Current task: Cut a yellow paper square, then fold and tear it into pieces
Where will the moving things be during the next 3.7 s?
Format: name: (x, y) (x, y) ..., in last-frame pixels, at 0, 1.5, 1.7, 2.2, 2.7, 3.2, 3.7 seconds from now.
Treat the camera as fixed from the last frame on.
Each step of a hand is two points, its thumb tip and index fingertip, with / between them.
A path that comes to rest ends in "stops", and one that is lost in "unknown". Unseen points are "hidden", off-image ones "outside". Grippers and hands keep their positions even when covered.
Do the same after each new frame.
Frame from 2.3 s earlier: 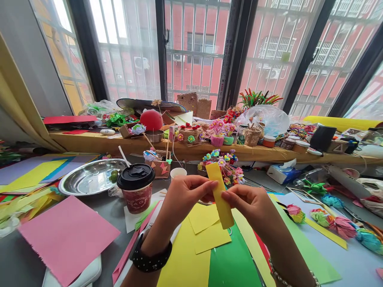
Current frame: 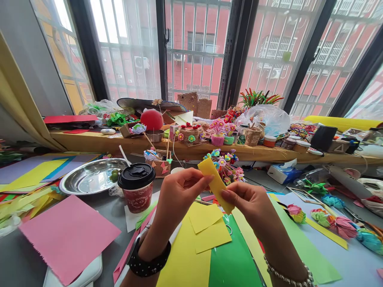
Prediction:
folded yellow paper strip: (216, 185) (218, 205) (211, 201) (213, 197) (215, 193) (211, 198) (220, 194)
left hand: (212, 181)/(209, 184) (204, 197)/(203, 202) (200, 194)/(199, 200) (212, 198)/(212, 203) (200, 191)/(200, 197) (203, 198)/(203, 206) (208, 190)/(212, 190)
right hand: (220, 191)/(220, 197) (224, 206)/(224, 212) (221, 202)/(219, 207) (223, 201)/(216, 203) (233, 190)/(227, 190) (216, 196)/(213, 191) (228, 189)/(224, 193)

